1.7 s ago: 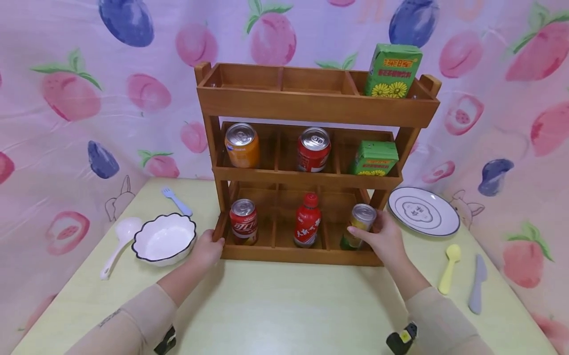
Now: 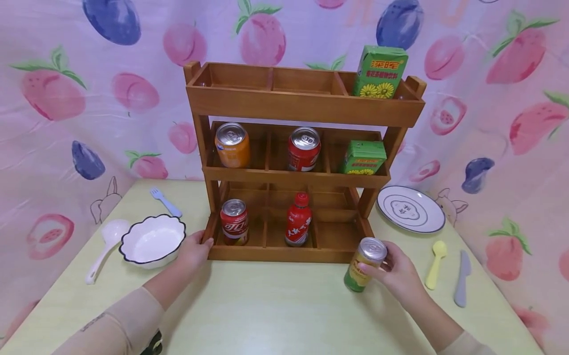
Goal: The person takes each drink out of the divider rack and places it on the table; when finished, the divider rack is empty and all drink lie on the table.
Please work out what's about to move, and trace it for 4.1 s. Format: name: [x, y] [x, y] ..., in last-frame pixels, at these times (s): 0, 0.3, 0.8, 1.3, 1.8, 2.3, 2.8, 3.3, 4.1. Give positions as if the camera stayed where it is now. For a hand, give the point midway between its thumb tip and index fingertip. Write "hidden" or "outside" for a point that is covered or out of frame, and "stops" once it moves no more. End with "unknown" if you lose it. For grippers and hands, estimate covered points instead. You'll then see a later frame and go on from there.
small red bottle: [299, 220] [299, 220] [298, 220] [301, 219] [317, 244] [322, 257] [322, 252] stops
right hand: [360, 245] [350, 224] [298, 207] [299, 209] [312, 232] [317, 244] [273, 218] [241, 212] [239, 210]

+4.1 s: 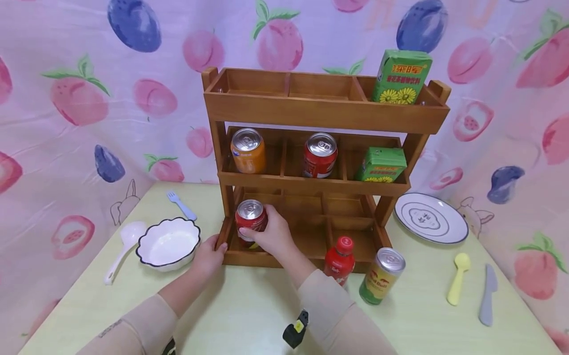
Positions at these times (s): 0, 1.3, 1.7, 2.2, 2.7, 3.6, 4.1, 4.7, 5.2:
red Coca-Cola can: [252, 223] [288, 273] stops
green chrysanthemum tea carton: [382, 166] [382, 166] [382, 166] [382, 165] [386, 166] [244, 304] [238, 293] stops
right hand: [253, 215] [291, 255] [372, 181] [382, 160] [381, 167] [251, 283] [244, 273] [298, 187] [313, 155]

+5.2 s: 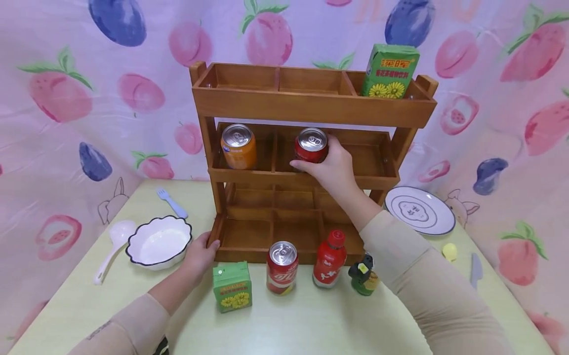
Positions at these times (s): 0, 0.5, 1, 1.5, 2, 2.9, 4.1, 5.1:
wide red drink can: [310, 150] [322, 153] [279, 272] [268, 308] stops
orange Fanta can: [239, 147] [239, 147] [239, 147] [239, 147] [239, 147] [240, 146] [307, 236] [314, 307]
right hand: [304, 151] [314, 153] [277, 257] [264, 290] [263, 297] [241, 145] [300, 229] [311, 290]

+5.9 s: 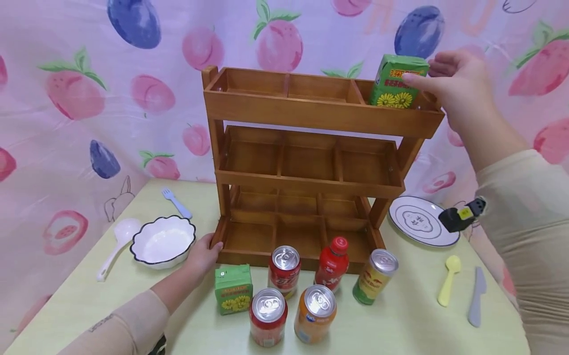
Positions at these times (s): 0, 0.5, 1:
right hand: [409, 75] [396, 86] unknown

